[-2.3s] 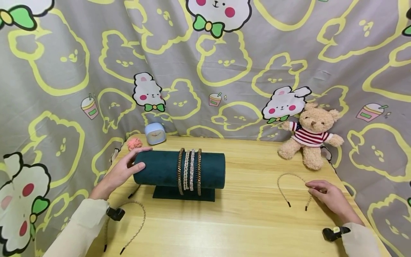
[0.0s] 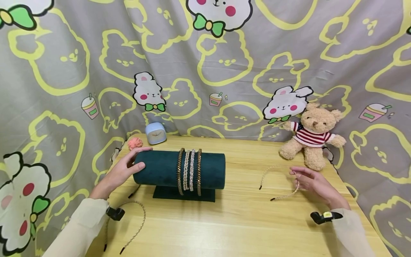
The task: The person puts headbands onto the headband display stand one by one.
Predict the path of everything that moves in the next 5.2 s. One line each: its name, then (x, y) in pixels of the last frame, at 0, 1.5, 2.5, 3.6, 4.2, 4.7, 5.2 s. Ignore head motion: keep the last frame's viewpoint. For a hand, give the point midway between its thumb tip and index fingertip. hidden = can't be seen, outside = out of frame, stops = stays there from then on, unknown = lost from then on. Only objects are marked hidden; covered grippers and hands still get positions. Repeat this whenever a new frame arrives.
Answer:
thin pale twisted headband: (281, 183) (252, 164) (228, 170) (216, 172) (207, 172) stops
right hand: (295, 173) (257, 158) (226, 166) (216, 167) (205, 167) (206, 165) (215, 164)

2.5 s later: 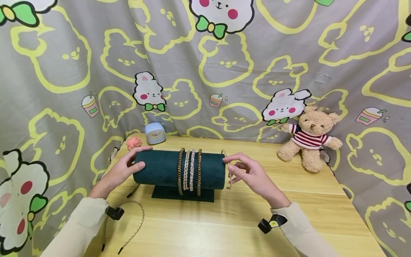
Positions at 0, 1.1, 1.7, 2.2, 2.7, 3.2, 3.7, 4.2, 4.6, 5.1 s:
dark green velvet headband stand: (180, 171) (180, 171) (180, 171) (180, 171) (180, 171) (181, 172) (200, 171) (223, 170) (229, 169) (229, 169)
thin pale twisted headband: (228, 170) (216, 172) (207, 172) (206, 172) (206, 172) (206, 172) (226, 171) (251, 170) (256, 170) (257, 170)
left hand: (146, 155) (146, 155) (146, 155) (146, 155) (146, 155) (146, 155) (167, 154) (192, 152) (197, 151) (189, 149)
right hand: (226, 166) (217, 167) (206, 167) (206, 165) (215, 164) (215, 165) (235, 163) (260, 163) (265, 163) (265, 163)

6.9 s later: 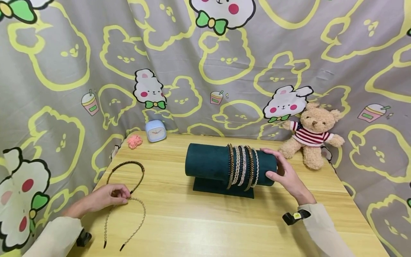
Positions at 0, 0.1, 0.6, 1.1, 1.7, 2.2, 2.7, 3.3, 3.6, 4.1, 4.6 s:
thin beige twisted headband: (125, 222) (125, 222) (125, 222) (129, 214) (147, 190) (156, 173) (162, 163) (180, 159) (185, 159) (188, 159) (191, 159)
left hand: (128, 202) (128, 201) (128, 201) (130, 193) (137, 174) (146, 162) (157, 153) (176, 150) (181, 149) (189, 147) (192, 148)

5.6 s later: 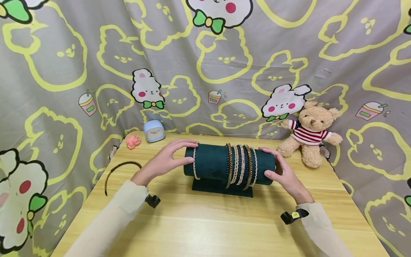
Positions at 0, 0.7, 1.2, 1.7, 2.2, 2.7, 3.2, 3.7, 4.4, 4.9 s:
thin beige twisted headband: (195, 161) (211, 164) stops
dark brown and gold headband: (123, 176) (123, 176) (123, 176) (123, 176) (123, 176) (123, 176) (123, 176) (125, 176) (133, 176) (135, 178)
left hand: (196, 153) (214, 156) (217, 155) (207, 153) (186, 151) (146, 155) (126, 163) (124, 170) stops

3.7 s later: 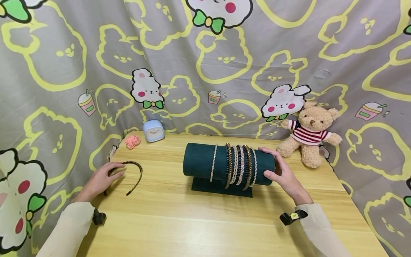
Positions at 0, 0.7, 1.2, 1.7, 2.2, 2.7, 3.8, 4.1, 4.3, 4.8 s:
dark brown and gold headband: (124, 176) (132, 176) (134, 178) (138, 179) (138, 185) (140, 181) (142, 175) (142, 172) (144, 170) (147, 166)
left hand: (123, 170) (124, 172) (126, 170) (128, 168) (129, 171) (127, 172) (127, 167) (126, 162) (129, 159) (137, 154)

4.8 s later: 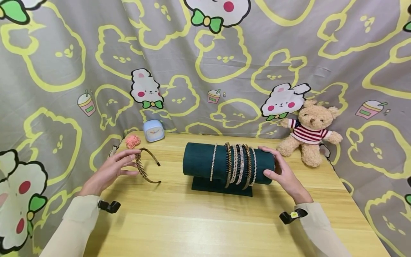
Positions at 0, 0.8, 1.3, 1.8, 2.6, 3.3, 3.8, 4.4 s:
dark brown and gold headband: (146, 166) (152, 161) (166, 157) (178, 159) (186, 160) (191, 160) (201, 162) (202, 162)
left hand: (136, 154) (147, 151) (163, 148) (178, 147) (188, 146) (193, 151) (203, 152) (204, 151)

